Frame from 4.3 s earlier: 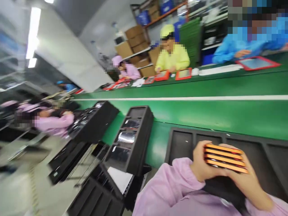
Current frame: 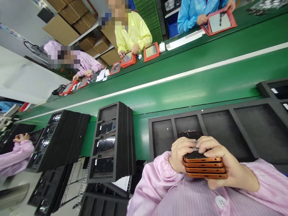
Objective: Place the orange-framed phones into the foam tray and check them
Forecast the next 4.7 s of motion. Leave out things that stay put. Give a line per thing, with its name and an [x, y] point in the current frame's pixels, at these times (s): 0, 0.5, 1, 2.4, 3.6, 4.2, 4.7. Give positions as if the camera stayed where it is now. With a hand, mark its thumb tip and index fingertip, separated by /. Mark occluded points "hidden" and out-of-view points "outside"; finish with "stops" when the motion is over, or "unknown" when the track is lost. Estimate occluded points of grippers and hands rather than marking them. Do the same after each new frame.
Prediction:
orange-framed phone: [206, 176] [206, 177] [208, 178] [200, 172] [184, 144] stops
orange-framed phone: [205, 170] [205, 172] [206, 172] [199, 165] [188, 143] stops
orange-framed phone: [204, 165] [204, 167] [205, 167] [200, 159] [192, 142] stops
orange-framed phone: [200, 156] [199, 157] [199, 156] [201, 150] [195, 142] stops
right hand: [213, 187]/[206, 158] [210, 186]/[205, 160] [212, 184]/[205, 158] [222, 190]/[215, 164] [189, 125]/[182, 115] [187, 125]/[183, 117] [187, 128]/[183, 117]

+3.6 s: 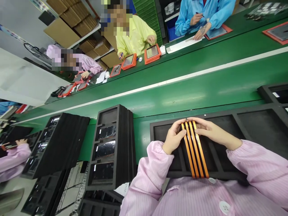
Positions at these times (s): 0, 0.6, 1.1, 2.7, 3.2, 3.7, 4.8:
orange-framed phone: [188, 151] [188, 151] [188, 150] [222, 164] [271, 210] [238, 189] outside
orange-framed phone: [192, 150] [192, 150] [192, 149] hidden hidden hidden [216, 170]
left hand: [188, 131]/[186, 121] [190, 132]/[185, 122] [190, 134]/[185, 119] [212, 163]/[209, 146] outside/[245, 169] [242, 202]/[224, 164] [216, 164]/[211, 149]
right hand: [193, 130]/[185, 120] [191, 130]/[186, 122] [191, 133]/[186, 122] [229, 151]/[216, 118] [246, 154]/[229, 149] unknown

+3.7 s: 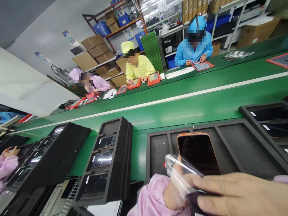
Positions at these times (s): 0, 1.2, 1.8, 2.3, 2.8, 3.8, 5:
orange-framed phone: [201, 168] [263, 144] [238, 137] stops
orange-framed phone: hidden [196, 166] [212, 175] [201, 163] [197, 158] hidden [210, 152]
orange-framed phone: hidden hidden hidden hidden [176, 139] [202, 170] [189, 159]
orange-framed phone: hidden hidden hidden hidden [171, 136] [182, 143] [168, 139]
left hand: [203, 176]/[197, 156] [193, 158]/[192, 149] [211, 180]/[205, 152] [189, 149]/[191, 142] [184, 146]/[184, 138] [200, 166]/[195, 147] [180, 146]/[177, 138]

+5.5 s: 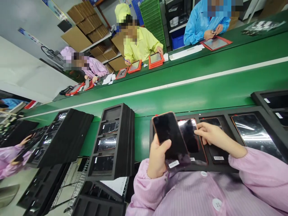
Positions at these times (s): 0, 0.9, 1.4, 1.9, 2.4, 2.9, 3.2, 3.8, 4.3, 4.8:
orange-framed phone: [256, 137] [256, 137] [256, 137] [256, 137] hidden hidden hidden hidden outside outside
orange-framed phone: [216, 141] [216, 141] [216, 141] [216, 141] outside outside outside stops
orange-framed phone: [193, 141] [191, 155] [190, 167] [190, 167] [266, 111] outside outside stops
orange-framed phone: [171, 142] [198, 145] [193, 138] [165, 140] [198, 103] [248, 100] outside stops
black foam tray: [208, 143] [208, 143] [208, 143] [205, 141] outside outside outside stops
orange-framed phone: hidden hidden hidden hidden [168, 142] [166, 139] [165, 140] [161, 142] [162, 138] [162, 138]
orange-framed phone: hidden hidden hidden hidden [221, 142] [221, 142] [221, 142] [221, 142] [215, 140] [217, 138]
orange-framed phone: hidden hidden hidden hidden [258, 154] [258, 154] [247, 137] [245, 132] [241, 135] [241, 135]
left hand: [172, 140]/[167, 129] [187, 136]/[189, 132] [176, 135]/[179, 129] [163, 139]/[159, 129] [148, 136]/[143, 130] [168, 143]/[164, 135] [167, 139]/[159, 132] [167, 137]/[161, 127] [183, 132]/[179, 124] [187, 137]/[184, 129]
right hand: [196, 128]/[198, 126] [215, 160]/[198, 165] [208, 136]/[204, 135] [229, 164]/[222, 161] outside unknown

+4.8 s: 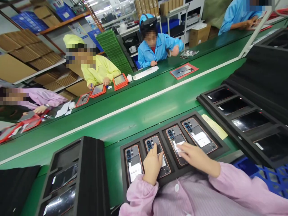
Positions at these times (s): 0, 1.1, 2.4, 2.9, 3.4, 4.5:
left hand: [159, 152]/[155, 144] [152, 172]/[151, 165] [139, 183]/[142, 174] [140, 166]/[137, 157] [160, 161]/[154, 148] [134, 154]/[130, 157]
right hand: [182, 149]/[177, 145] [207, 145]/[205, 142] unknown

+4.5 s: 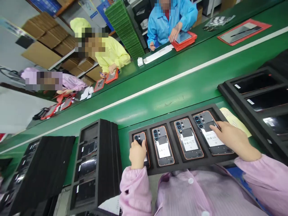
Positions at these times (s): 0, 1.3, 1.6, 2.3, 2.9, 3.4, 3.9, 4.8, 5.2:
orange-framed phone: [142, 150] [164, 142] [164, 144] [184, 123] [194, 148] [192, 144] [196, 156] [190, 141] [190, 131]
orange-framed phone: [162, 145] [162, 145] [167, 156] [182, 119] [196, 153] [194, 149] [199, 162] [193, 140] [194, 130]
orange-framed phone: [188, 139] [188, 139] [189, 152] [186, 126] [193, 143] [190, 139] [195, 150] [188, 142] [187, 133]
orange-framed phone: [212, 132] [184, 140] [186, 143] [190, 148] [190, 137] [188, 133] [193, 144] [184, 143] [183, 134]
left hand: [141, 141]/[137, 143] [160, 135]/[157, 135] [160, 131]/[156, 132] unknown
right hand: [212, 126]/[215, 129] [183, 133]/[186, 134] [185, 135]/[184, 133] [188, 135]/[190, 118] [189, 150]/[191, 134] [189, 142]/[186, 129] [194, 146]/[190, 138] [196, 142]/[187, 131] [195, 156]/[183, 164]

